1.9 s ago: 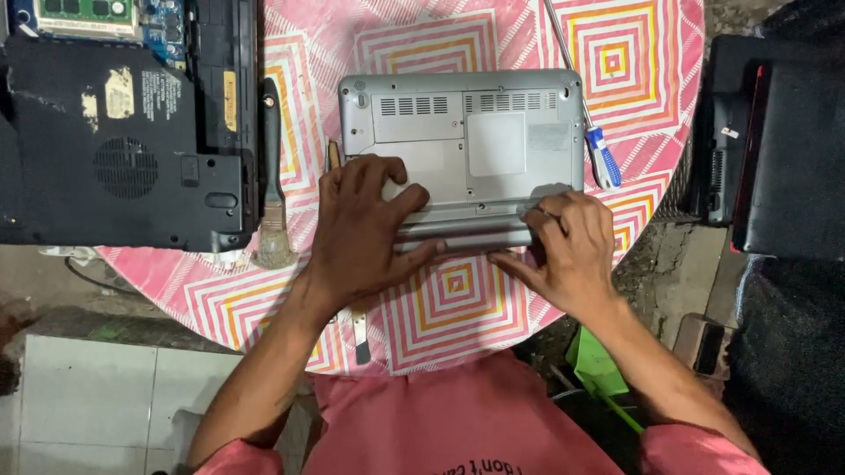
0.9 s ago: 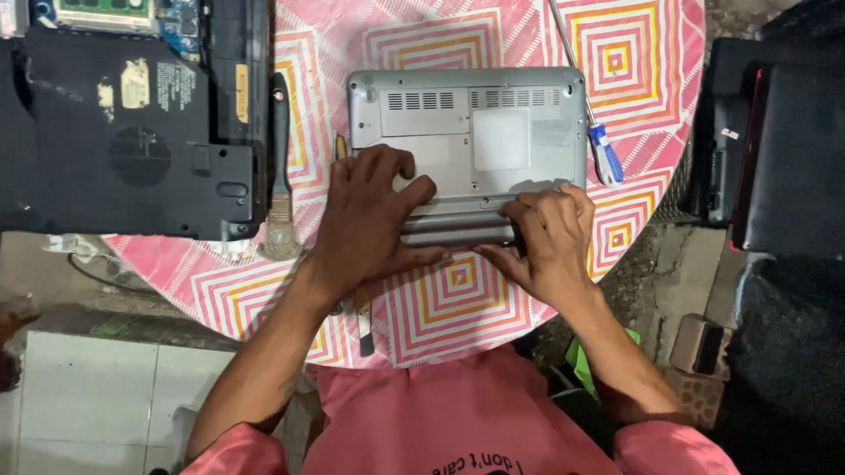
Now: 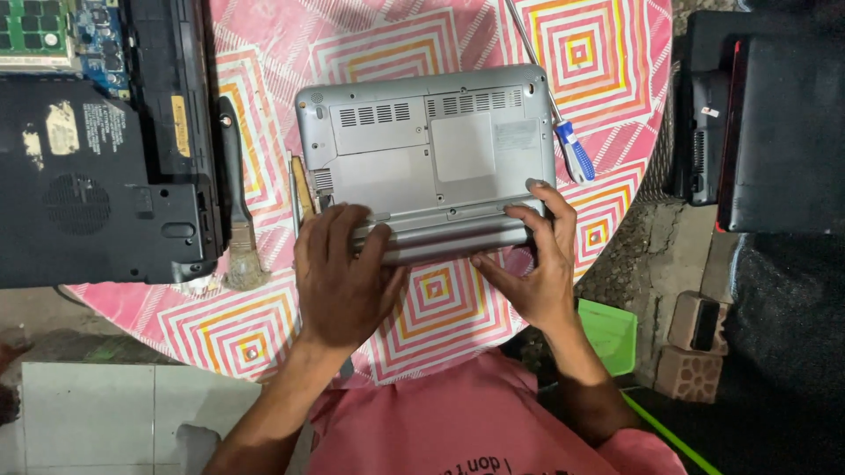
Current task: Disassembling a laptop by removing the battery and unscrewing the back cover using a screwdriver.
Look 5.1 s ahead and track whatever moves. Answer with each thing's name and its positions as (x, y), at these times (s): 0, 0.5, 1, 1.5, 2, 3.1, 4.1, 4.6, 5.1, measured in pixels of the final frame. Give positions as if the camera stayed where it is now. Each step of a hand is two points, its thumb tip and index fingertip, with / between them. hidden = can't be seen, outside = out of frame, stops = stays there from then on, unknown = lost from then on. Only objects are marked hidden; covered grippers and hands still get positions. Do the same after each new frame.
left hand: (406, 260)/(383, 233) (459, 264)/(460, 210) (498, 270)/(502, 212) (505, 209)/(509, 211) (491, 198)/(502, 206) (489, 192)/(498, 206) (369, 270)/(357, 237) (403, 265)/(370, 227) (396, 259)/(373, 219)
right hand: (474, 256)/(508, 212) (498, 245)/(533, 225) (506, 241)/(537, 233) (492, 244)/(522, 228) (451, 275)/(461, 272) (433, 263)/(440, 237) (500, 251)/(521, 227) (526, 245)/(546, 224) (517, 245)/(536, 218)

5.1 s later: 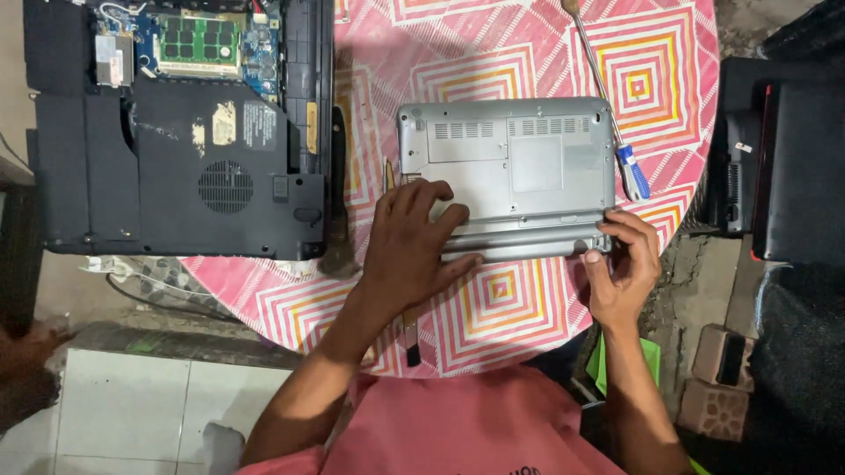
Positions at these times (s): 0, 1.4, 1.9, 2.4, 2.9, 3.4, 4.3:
small silver laptop: (506, 177) (504, 188) (504, 188) (504, 188) (500, 178) (487, 168) (498, 179)
left hand: (477, 255)/(461, 217) (340, 380)/(356, 413) unknown
right hand: (588, 249)/(602, 227) (717, 254)/(713, 253) (519, 238)/(536, 205) (510, 223)/(527, 189) (511, 230)/(527, 198) (506, 238)/(524, 206) (506, 267)/(532, 240)

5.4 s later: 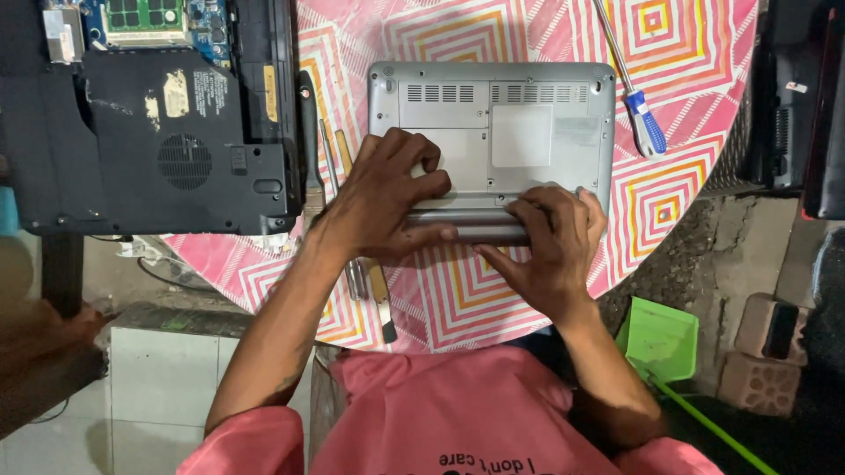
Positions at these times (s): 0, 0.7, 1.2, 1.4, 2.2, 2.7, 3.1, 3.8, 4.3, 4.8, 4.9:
small silver laptop: (491, 148) (487, 155) (487, 156) (483, 159) (503, 154) (498, 156) (485, 161) stops
clear-handled screwdriver: (335, 191) (335, 191) (335, 191) (335, 191) (335, 191) (335, 191) (380, 272) (582, 314) (605, 260) (572, 230) (576, 229)
left hand: (459, 238)/(432, 200) (435, 194)/(433, 202) (441, 194)/(431, 201) (442, 193)/(430, 203) (441, 191)/(434, 194) (441, 193)/(435, 195) (449, 197)/(433, 198) stops
right hand: (477, 242)/(510, 211) (462, 248)/(507, 219) (477, 258)/(524, 237) (572, 261)/(598, 263) (365, 378)/(371, 361) (363, 331)/(345, 294) (393, 321)/(394, 324) (595, 342)/(605, 341) (579, 227)/(568, 229) (565, 225)/(556, 219) (567, 223)/(556, 217)

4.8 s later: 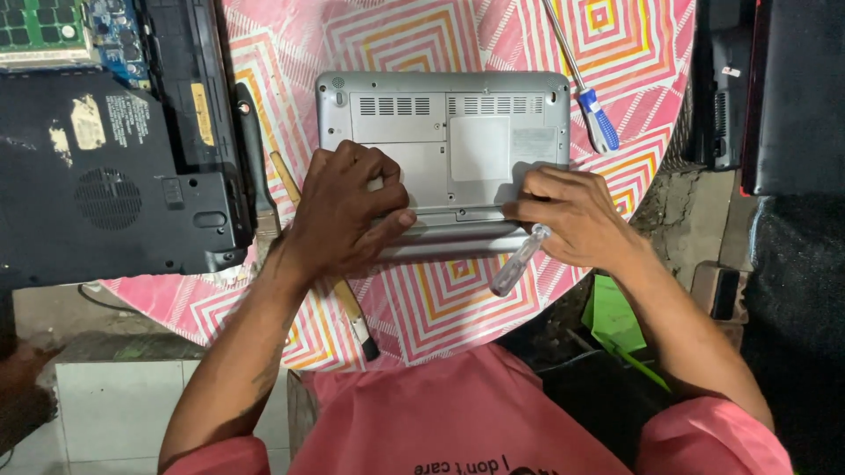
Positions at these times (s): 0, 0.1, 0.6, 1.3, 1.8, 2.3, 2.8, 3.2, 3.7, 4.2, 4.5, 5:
silver laptop battery: (449, 236) (449, 236) (449, 236) (449, 236) (451, 242) (451, 258) (442, 263) (449, 274) (470, 320) (598, 274) (577, 263) (570, 279)
clear-handled screwdriver: (536, 237) (540, 236) (659, 244) (643, 235) (641, 227) (545, 305) (470, 310) (471, 321) (523, 382) (634, 317) (615, 304) (610, 321)
left hand: (416, 212)/(392, 214) (417, 212)/(392, 213) (417, 211)/(393, 211) (417, 214)/(393, 212) (425, 227)/(391, 213) (400, 216)/(395, 216) (390, 211)/(390, 219) (387, 208)/(392, 214) (402, 212)/(394, 213) (411, 260)/(395, 235) (494, 348)/(485, 295) (521, 340)/(520, 316)
right hand: (529, 232)/(520, 222) (531, 230)/(520, 220) (627, 223)/(571, 225) (580, 219)/(577, 238) (601, 201)/(549, 221) (496, 265)/(471, 240) (429, 276)/(442, 268) (436, 284)/(441, 278) (465, 334)/(483, 315) (611, 269)/(591, 231) (602, 250)/(560, 223) (574, 274)/(553, 249)

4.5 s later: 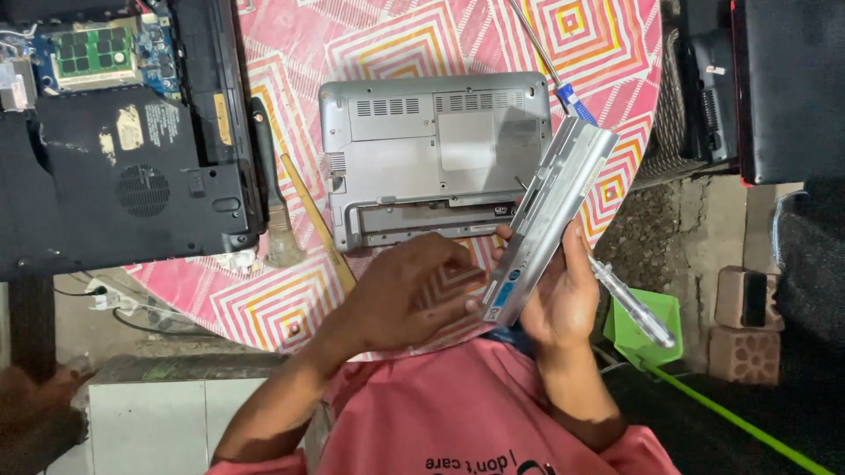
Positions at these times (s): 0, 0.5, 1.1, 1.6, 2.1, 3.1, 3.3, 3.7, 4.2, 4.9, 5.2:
small silver laptop: (437, 160) (437, 160) (437, 160) (437, 160) (437, 160) (445, 159) (445, 158) (443, 178) (436, 187) (456, 230) (463, 252)
silver laptop battery: (549, 222) (541, 233) (507, 27) outside outside outside stops
clear-handled screwdriver: (599, 272) (595, 286) (607, 268) (588, 271) (596, 245) (581, 243) (586, 241) (582, 192) (556, 183) (608, 265) (631, 324)
left hand: (479, 309)/(470, 263) (510, 309)/(509, 289) (441, 121)/(443, 68) outside unknown
right hand: (583, 221)/(543, 202) (558, 246)/(538, 226) (587, 220)/(586, 208) (579, 223)/(573, 209) (589, 207)/(582, 190) (545, 216)/(577, 201) (556, 209)/(585, 197) (579, 117)/(587, 122) (542, 98)/(554, 122) (592, 206)/(610, 218) (611, 273)/(607, 280)

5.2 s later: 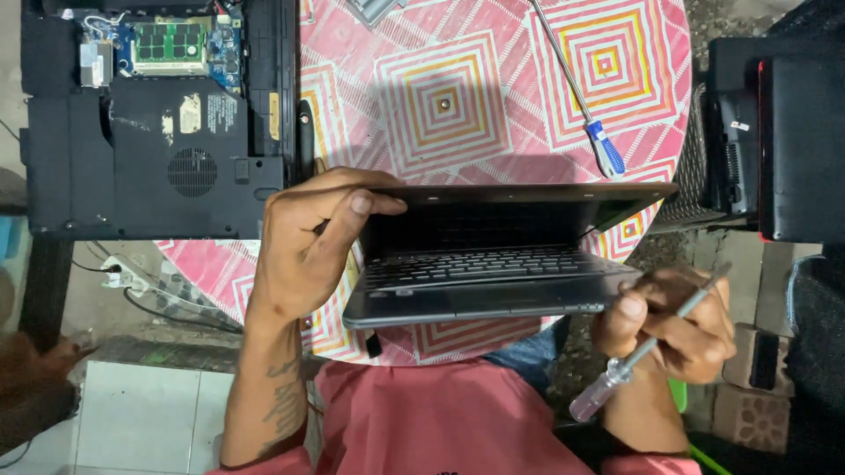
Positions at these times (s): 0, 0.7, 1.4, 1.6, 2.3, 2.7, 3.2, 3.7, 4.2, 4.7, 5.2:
small silver laptop: (486, 261) (483, 284) (497, 308) (495, 296) (488, 236) (488, 209) (484, 216) (474, 219) (467, 225) (469, 229) (478, 222)
clear-handled screwdriver: (643, 351) (637, 392) (633, 405) (645, 392) (645, 284) (646, 263) (609, 269) (559, 238) (460, 105) (442, 103) (440, 99)
left hand: (359, 192)/(402, 209) (362, 199)/(404, 222) (396, 291)/(404, 267) (352, 354)/(411, 254) (385, 260)/(355, 207) (373, 180)/(363, 158) (386, 146)/(389, 137) (400, 152)/(400, 150) (400, 155)/(397, 152) stops
right hand: (628, 298)/(622, 307) (622, 358)/(643, 373) (632, 371)/(643, 403) (655, 349)/(632, 377) (656, 210)/(657, 243) (630, 182)/(639, 202) (591, 205)/(608, 215) (570, 168)/(579, 154) (500, 89)/(519, 76) (500, 87)/(495, 66) (593, 126)/(604, 118)

